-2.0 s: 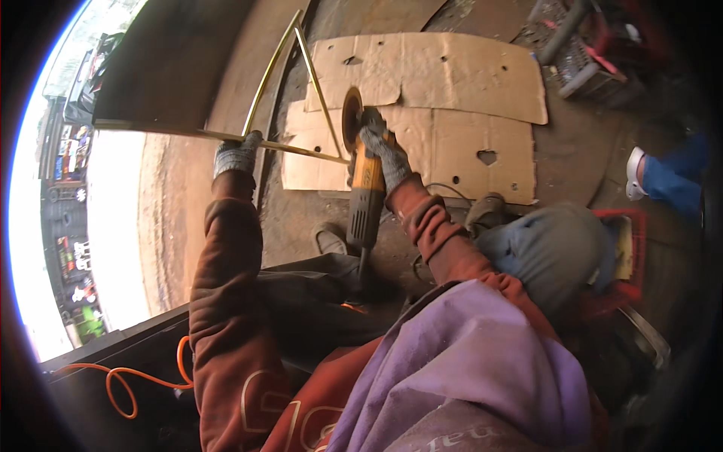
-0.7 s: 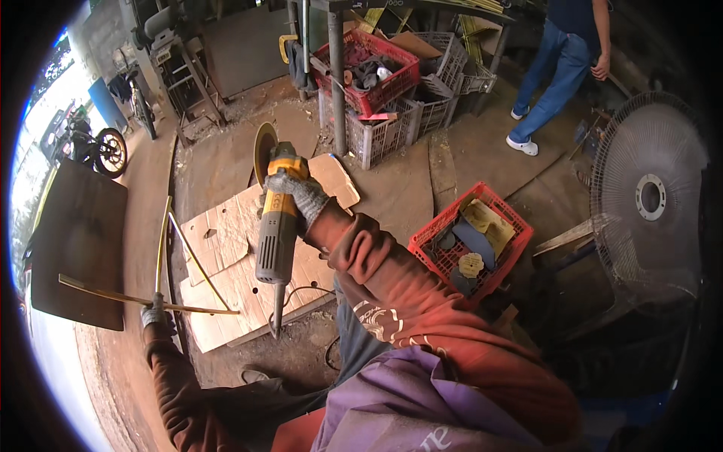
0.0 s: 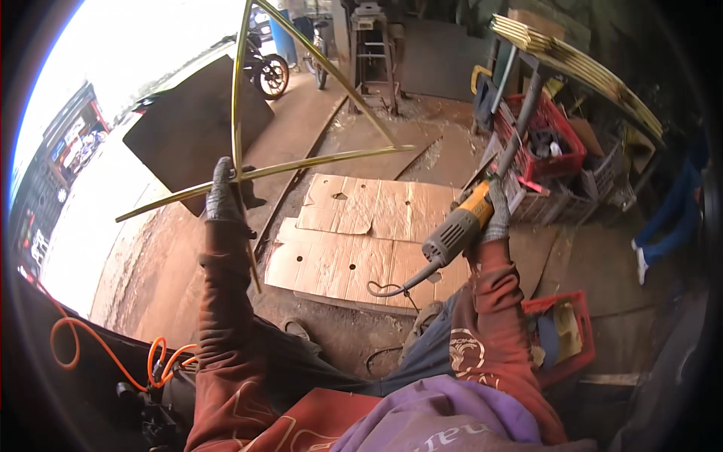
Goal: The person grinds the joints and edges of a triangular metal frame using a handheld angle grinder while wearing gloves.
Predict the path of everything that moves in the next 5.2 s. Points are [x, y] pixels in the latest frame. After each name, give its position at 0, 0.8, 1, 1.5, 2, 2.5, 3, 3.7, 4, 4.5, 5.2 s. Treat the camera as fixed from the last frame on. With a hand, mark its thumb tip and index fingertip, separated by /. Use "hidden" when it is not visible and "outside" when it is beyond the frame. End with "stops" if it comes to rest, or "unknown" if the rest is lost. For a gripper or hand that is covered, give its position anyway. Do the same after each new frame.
yellow and grey angle grinder: [469, 217] [461, 219] [458, 220] [457, 226] [453, 224] [452, 226] [455, 228] [455, 226] [457, 226] [459, 225] [450, 226]
triangular gold metal tube frame: [294, 165] [350, 202] [354, 206] [362, 215] [356, 212] [347, 206] [342, 206] [343, 209] [345, 209] [346, 209] [350, 217]
left hand: [223, 159]/[248, 169] [279, 188]/[293, 202] [282, 198]/[293, 209] [293, 213]/[299, 224] [279, 205]/[292, 214] [268, 199]/[283, 206] [268, 196]/[283, 204] [272, 200]/[287, 206] [273, 201]/[288, 207] [273, 202]/[290, 207] [286, 212]/[292, 225]
right hand: [496, 179]/[485, 180] [482, 183]/[481, 176] [478, 182]/[477, 176] [474, 179]/[470, 176] [470, 185]/[469, 180] [467, 178]/[467, 178] [480, 188]/[462, 186] [481, 187]/[462, 189] [482, 187]/[463, 189] [481, 188]/[464, 186] [471, 189]/[456, 190]

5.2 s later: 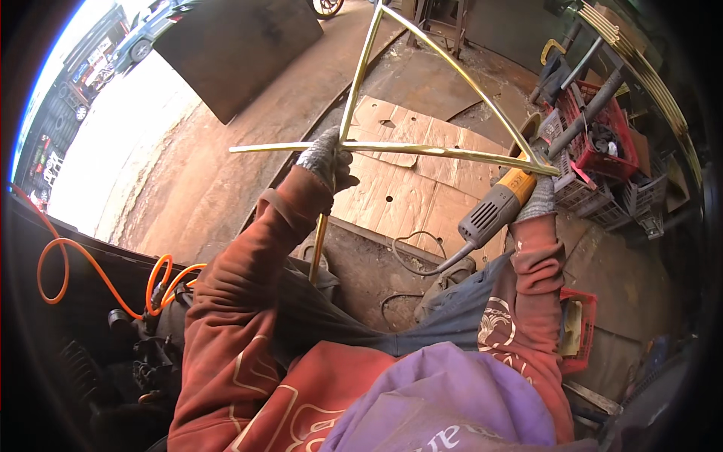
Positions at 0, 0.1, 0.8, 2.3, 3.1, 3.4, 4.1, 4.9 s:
triangular gold metal tube frame: [412, 149] [418, 146] [410, 140] [403, 136] stops
left hand: [341, 129]/[346, 144] [346, 128]/[352, 142] [323, 112]/[336, 124] [333, 112]/[345, 124] [334, 113]/[344, 125] [335, 109]/[347, 124] [331, 112]/[345, 124] [330, 113]/[345, 125]

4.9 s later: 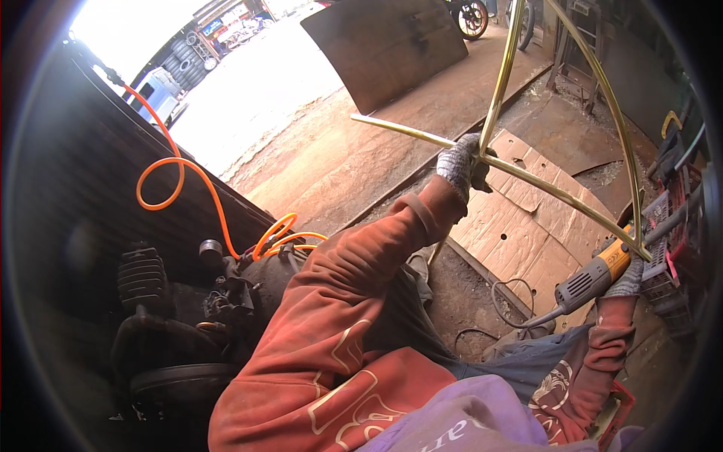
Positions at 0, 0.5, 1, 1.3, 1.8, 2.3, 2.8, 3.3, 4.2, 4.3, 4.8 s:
yellow and grey angle grinder: [608, 263] [608, 265] [610, 263] [606, 263] [607, 262] [547, 274] [535, 299] [529, 292] stops
triangular gold metal tube frame: [535, 181] [537, 182] [538, 181] [534, 180] [523, 138] [499, 161] [475, 182] [454, 201] [437, 191] [429, 190] [445, 107]
left hand: [479, 137]/[489, 154] [481, 137]/[490, 154] [481, 135]/[492, 152] [477, 136]/[487, 152] [463, 99]/[478, 112] [455, 81]/[469, 93] [465, 78]/[479, 91] [450, 83]/[463, 95] [443, 82]/[457, 97] [433, 82]/[446, 95] [417, 90]/[433, 96]
right hand: [636, 239]/[626, 229] [634, 241]/[626, 232] [636, 238]/[626, 231] [633, 238]/[623, 231] [631, 228]/[631, 223] [546, 249]/[555, 245] [543, 265]/[550, 264] [509, 380]/[465, 355] outside/[432, 441] outside/[417, 441] outside/[419, 435]

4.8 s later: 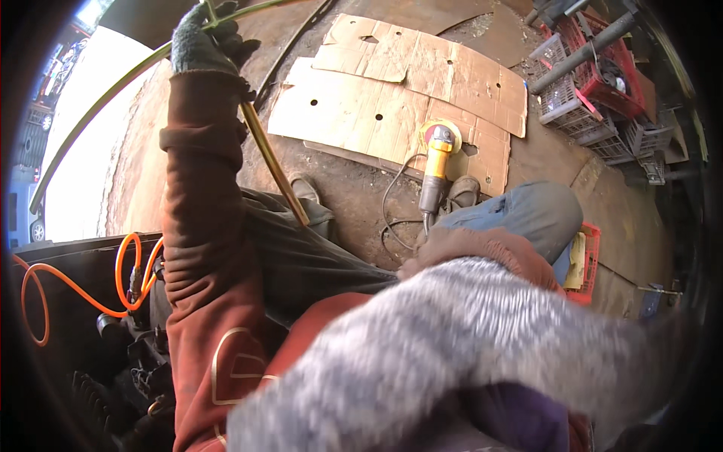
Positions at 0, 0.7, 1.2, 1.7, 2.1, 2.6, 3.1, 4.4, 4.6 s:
triangular gold metal tube frame: [254, 8] outside outside [374, 24] [317, 4] [283, 32] [290, 91] [316, 84] [327, 86]
left hand: [211, 6]/[235, 4] [222, 9]/[250, 8] outside outside/[318, 18] outside outside/[255, 18] [292, 31]/[282, 59] [298, 35]/[296, 54] [311, 30]/[308, 51]
right hand: [487, 449]/[396, 447] [473, 96]/[468, 89] [530, 75]/[508, 79] [570, 85]/[538, 71] [522, 69]/[493, 73] [484, 90]/[469, 93] [473, 96]/[460, 96] [479, 99]/[462, 97] [477, 104]/[464, 98]

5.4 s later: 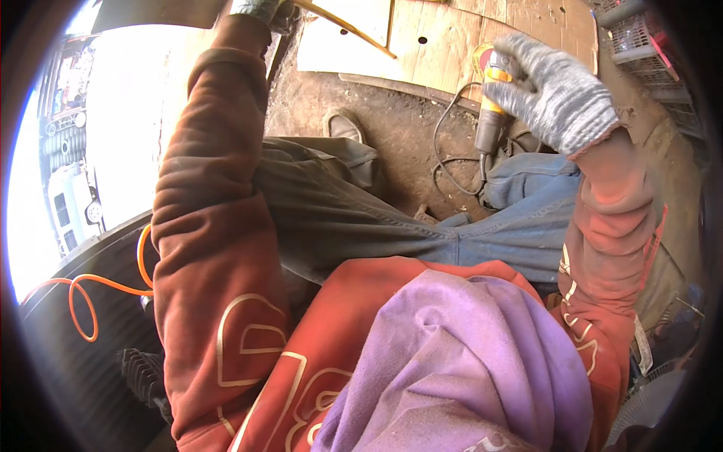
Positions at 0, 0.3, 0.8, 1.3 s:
right hand: [495, 85]/[497, 46] [506, 108]/[502, 61] stops

